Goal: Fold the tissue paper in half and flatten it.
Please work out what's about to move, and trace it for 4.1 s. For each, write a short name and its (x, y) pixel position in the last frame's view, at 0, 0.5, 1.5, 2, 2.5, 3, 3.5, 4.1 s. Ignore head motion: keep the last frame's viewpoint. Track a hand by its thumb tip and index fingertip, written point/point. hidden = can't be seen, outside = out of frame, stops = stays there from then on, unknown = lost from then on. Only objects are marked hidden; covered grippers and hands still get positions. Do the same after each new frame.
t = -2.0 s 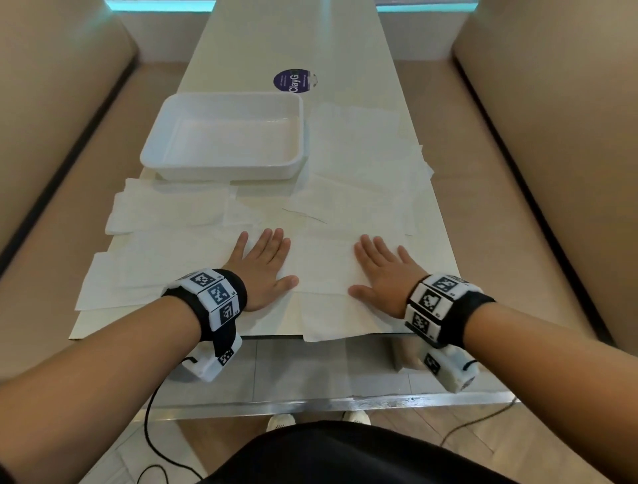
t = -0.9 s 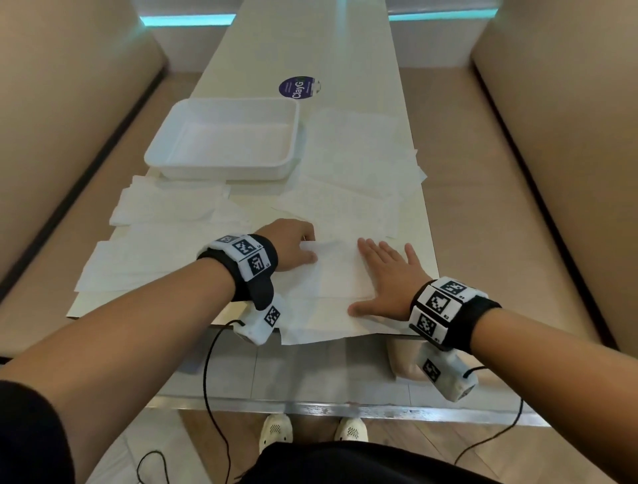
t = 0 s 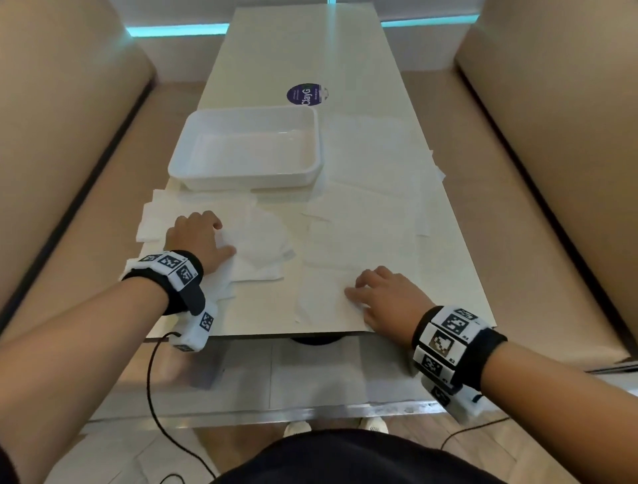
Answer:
white tissue paper: (344, 296) (342, 307) (340, 273) (355, 282) (355, 282) (361, 285) (366, 295) (373, 281)
left hand: (233, 246)/(218, 227) (236, 247)/(240, 246) (336, 279)/(337, 247) (344, 296)/(346, 258) (336, 303)/(325, 256) (347, 346)/(355, 288) (354, 348)/(361, 298) (344, 269)/(350, 267)
right hand: (364, 314)/(344, 294) (359, 308)/(353, 304) (348, 278)/(339, 246) (350, 294)/(344, 253) (384, 300)/(385, 255) (379, 338)/(361, 295) (384, 316)/(377, 316) (389, 221)/(378, 200)

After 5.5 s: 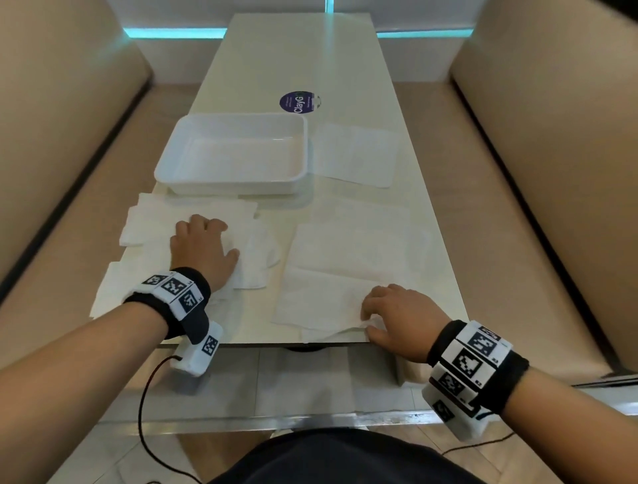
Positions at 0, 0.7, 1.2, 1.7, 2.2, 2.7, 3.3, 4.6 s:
white tissue paper: (329, 299) (349, 294) (352, 239) (356, 277) (353, 312) (346, 292) (347, 272) (355, 262)
loose white tissue sheets: (359, 250) (366, 234) stops
left hand: (237, 247)/(223, 226) (307, 300)/(309, 297) (311, 247)/(297, 219) (302, 275)/(305, 273) (290, 294)/(310, 290) (308, 258)/(302, 267) (309, 239)/(304, 243) (311, 250)/(322, 246)
right hand: (365, 325)/(360, 317) (388, 293)/(383, 297) (390, 235)/(398, 215) (400, 283)/(397, 274) (405, 322)/(399, 298) (393, 305)/(391, 251) (357, 285)/(342, 255) (390, 255)/(388, 248)

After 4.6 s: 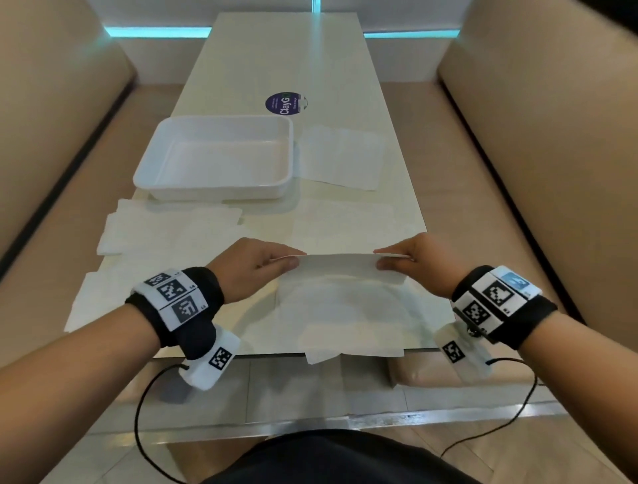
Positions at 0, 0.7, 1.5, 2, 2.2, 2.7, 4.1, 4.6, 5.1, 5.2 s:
white tissue paper: (341, 269) (348, 275) (281, 237) (267, 241) (265, 239) (237, 229) (193, 236) stops
white tissue paper: hidden hidden (336, 311) (331, 305) (330, 301) (335, 293) (331, 325) (339, 274) (321, 278) (322, 278)
left hand: (295, 258)/(307, 254) (298, 248)/(292, 266) (232, 227)/(239, 218) (218, 236)/(225, 226) (214, 234)/(221, 224) (186, 228)/(193, 219) (261, 282)/(258, 259) (288, 285)/(282, 252) (294, 277)/(304, 258) (301, 277)/(307, 268)
right hand: (376, 262)/(374, 254) (379, 259)/(385, 263) (347, 336)/(343, 291) (347, 322)/(347, 318) (349, 308)/(349, 312) (345, 254)/(345, 257) (335, 318)/(334, 273) (347, 260)/(342, 219) (314, 310)/(312, 273) (320, 293)/(316, 276)

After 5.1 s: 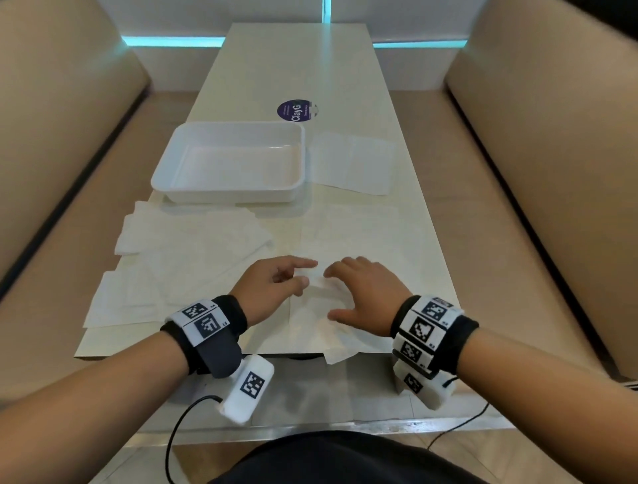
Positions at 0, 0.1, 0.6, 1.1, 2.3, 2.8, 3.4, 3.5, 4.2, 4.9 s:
white tissue paper: (334, 279) (334, 279) (343, 268) (357, 275) (360, 301) (360, 301) (360, 301) (360, 301) (358, 284) (358, 278)
white tissue paper: hidden hidden hidden (358, 343) (358, 343) (358, 343) (358, 343) (358, 343) (354, 335) (354, 320)
left hand: (308, 278)/(317, 260) (315, 278)/(321, 269) (324, 260)/(328, 255) (315, 294)/(327, 288) (326, 332)/(333, 319) (322, 328)/(337, 319) (326, 325)/(339, 318) (327, 321)/(339, 314) (315, 279)/(324, 276) (309, 272)/(319, 270)
right hand: (327, 311)/(324, 275) (332, 294)/(328, 278) (355, 266)/(347, 262) (408, 272)/(387, 269) (346, 312)/(333, 274) (404, 311)/(401, 276) (370, 313)/(357, 280) (387, 311)/(378, 278) (375, 350)/(361, 329) (391, 332)/(372, 321)

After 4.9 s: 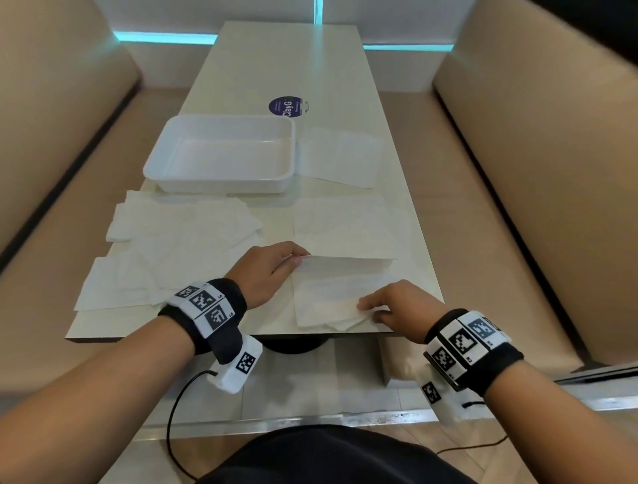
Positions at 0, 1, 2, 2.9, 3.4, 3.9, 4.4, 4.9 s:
white tissue paper: (344, 261) (323, 225) (198, 239) stops
white tissue paper: (339, 299) (326, 260) (337, 252) (340, 278) (338, 275) (338, 275) (335, 277) (336, 267)
left hand: (297, 256)/(307, 254) (268, 233)/(295, 226) (274, 245)/(274, 224) (332, 289)/(334, 255) (333, 269)/(336, 245) (321, 285)/(318, 251) (293, 302)/(304, 289) (305, 300)/(310, 280)
right hand: (375, 313)/(357, 304) (365, 261)/(366, 256) (351, 229)/(344, 224) (346, 288)/(350, 257) (354, 275)/(350, 242) (347, 295)/(354, 258) (361, 305)/(364, 259) (367, 286)/(364, 261)

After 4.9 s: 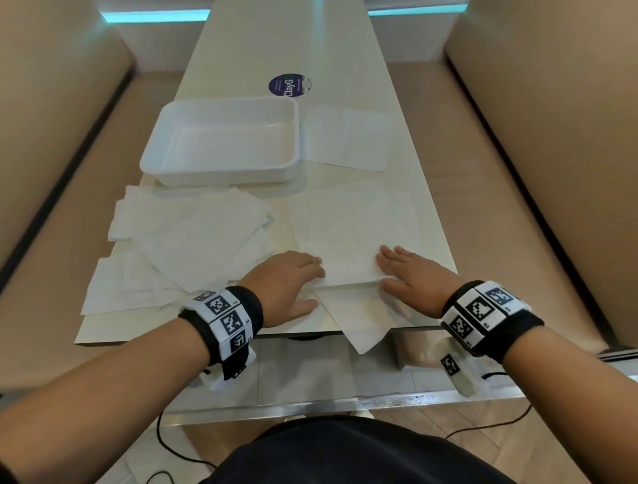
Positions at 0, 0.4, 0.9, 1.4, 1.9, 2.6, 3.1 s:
white tissue paper: (349, 261) (341, 244) (355, 251) (352, 278) (342, 278) stops
left hand: (316, 297)/(321, 275) (336, 243)/(337, 245) (311, 210)/(315, 217) (313, 248)/(304, 247) (339, 290)/(337, 252) (327, 296)/(314, 255) (326, 296)/(315, 255)
right hand: (382, 280)/(378, 252) (342, 251)/(335, 235) (396, 235)/(398, 244) (388, 253)/(399, 247) (342, 291)/(341, 254) (370, 282)/(385, 245) (346, 291)/(356, 250)

